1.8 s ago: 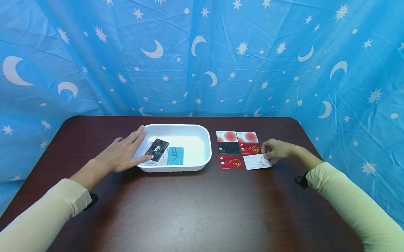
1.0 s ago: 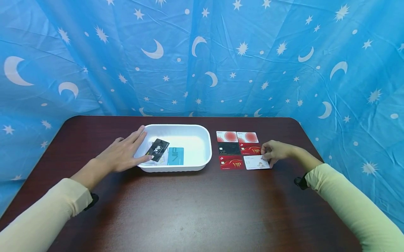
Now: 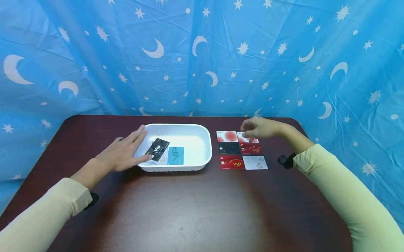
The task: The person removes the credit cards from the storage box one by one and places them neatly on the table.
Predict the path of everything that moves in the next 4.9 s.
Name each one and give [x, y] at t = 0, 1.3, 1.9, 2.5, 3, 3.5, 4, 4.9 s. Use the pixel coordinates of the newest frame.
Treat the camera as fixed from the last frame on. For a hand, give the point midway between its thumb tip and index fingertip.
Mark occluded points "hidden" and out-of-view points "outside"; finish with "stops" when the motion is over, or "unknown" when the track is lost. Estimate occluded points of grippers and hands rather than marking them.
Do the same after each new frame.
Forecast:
teal VIP card: [175, 156] [175, 156] [175, 156] [176, 157] [176, 156] [176, 155] [178, 154] [187, 155]
right hand: [237, 135] [181, 145] [173, 148] [168, 151] [168, 152] [167, 148] [170, 145] [186, 148]

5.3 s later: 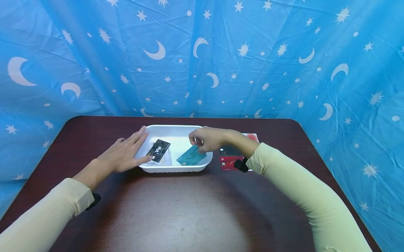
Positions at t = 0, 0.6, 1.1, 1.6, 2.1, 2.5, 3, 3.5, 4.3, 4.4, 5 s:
teal VIP card: [191, 155] [202, 150] [220, 154] [231, 162] [235, 170] [239, 172] [238, 176] stops
right hand: [194, 149] [209, 146] [228, 152] [239, 160] [240, 167] [243, 169] [243, 172] [243, 174] [242, 175] [242, 174] [227, 168]

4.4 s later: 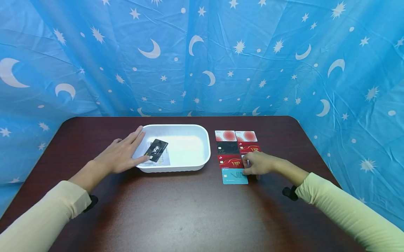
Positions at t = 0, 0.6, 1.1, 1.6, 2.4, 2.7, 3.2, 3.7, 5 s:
right hand: [240, 173] [225, 166] [222, 166] [232, 173] [229, 164] [216, 144] [191, 130] [170, 127] [150, 140]

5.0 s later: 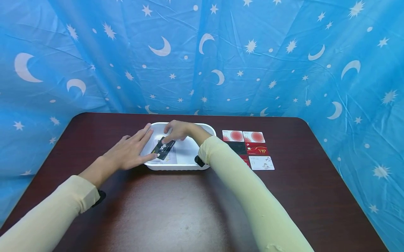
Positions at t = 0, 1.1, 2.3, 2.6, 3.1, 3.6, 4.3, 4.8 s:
black card with white Vip lettering: [163, 148] [160, 153] [161, 155] [161, 154] [163, 152] [177, 153] [207, 147] [235, 147]
right hand: [158, 138] [152, 145] [151, 146] [153, 145] [161, 143] [178, 144] [211, 138] [241, 141]

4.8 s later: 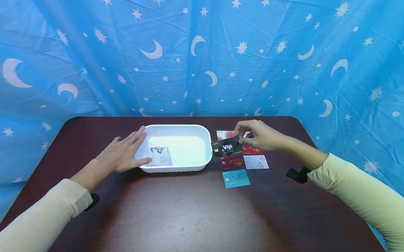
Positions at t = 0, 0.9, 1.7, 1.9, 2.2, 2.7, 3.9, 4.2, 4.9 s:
black card with white Vip lettering: [227, 147] [256, 168] [261, 173] stops
right hand: [234, 141] [261, 162] [267, 168] [266, 169] [265, 171] [265, 172] [212, 125] [192, 126] [168, 135]

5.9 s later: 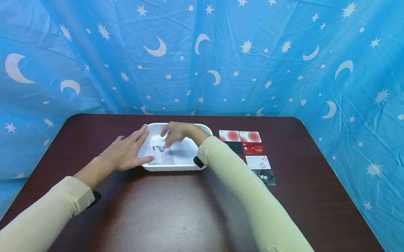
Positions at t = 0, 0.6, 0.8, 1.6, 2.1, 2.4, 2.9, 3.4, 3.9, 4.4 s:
white card with gold VIP lettering: [165, 155] [165, 155] [165, 155] [168, 154] [168, 154] [174, 153] [182, 149] [201, 153] [224, 168] [237, 185]
right hand: [158, 143] [157, 147] [158, 148] [163, 143] [163, 144] [169, 145] [183, 140] [204, 144] [226, 159] [238, 177]

